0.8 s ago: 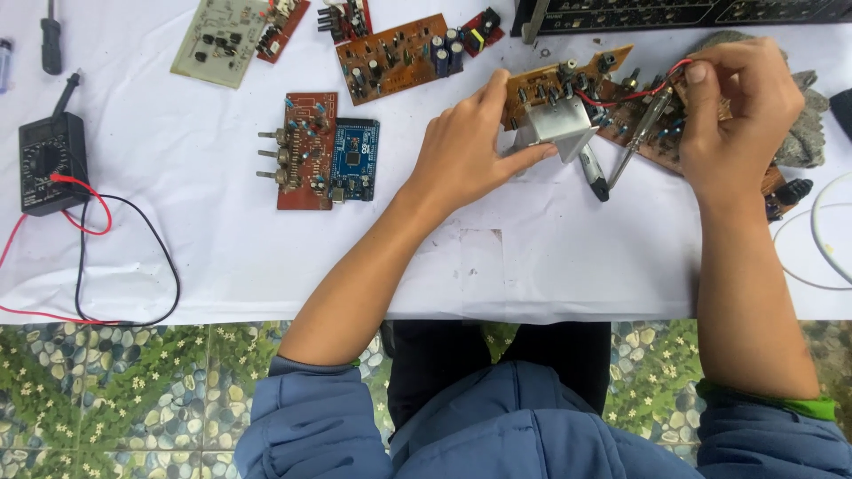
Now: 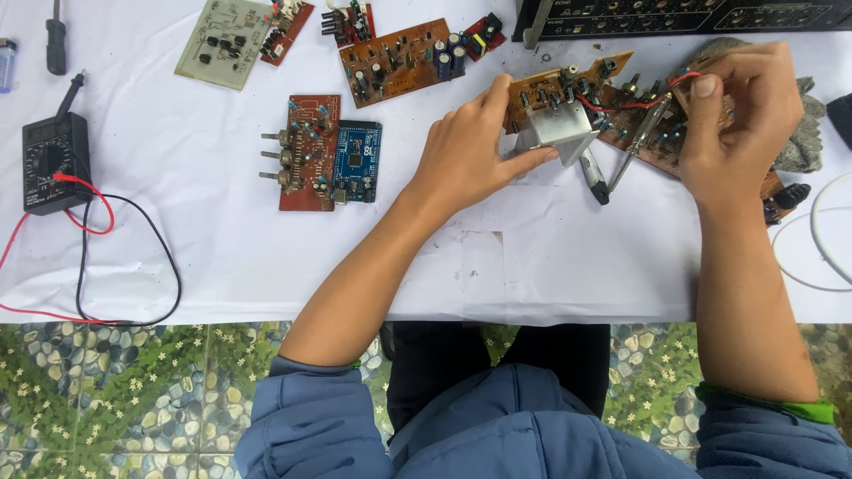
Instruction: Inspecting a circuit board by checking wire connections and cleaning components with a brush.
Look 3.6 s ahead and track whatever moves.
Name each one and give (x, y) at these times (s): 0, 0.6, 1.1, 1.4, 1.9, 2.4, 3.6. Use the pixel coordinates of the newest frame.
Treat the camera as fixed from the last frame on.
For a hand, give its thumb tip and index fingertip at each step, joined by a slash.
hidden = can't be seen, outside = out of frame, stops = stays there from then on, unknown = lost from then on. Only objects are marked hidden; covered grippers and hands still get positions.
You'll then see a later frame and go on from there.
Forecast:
red and black wire pair: (642, 104) (629, 114) (625, 142) (622, 146) (624, 136) (620, 146) (623, 146)
right hand: (708, 72)/(707, 82) (681, 84)/(698, 81) (675, 109)/(661, 118) (668, 133)/(666, 122) (671, 90)/(693, 86) (610, 164)/(660, 128) (644, 112)/(659, 117)

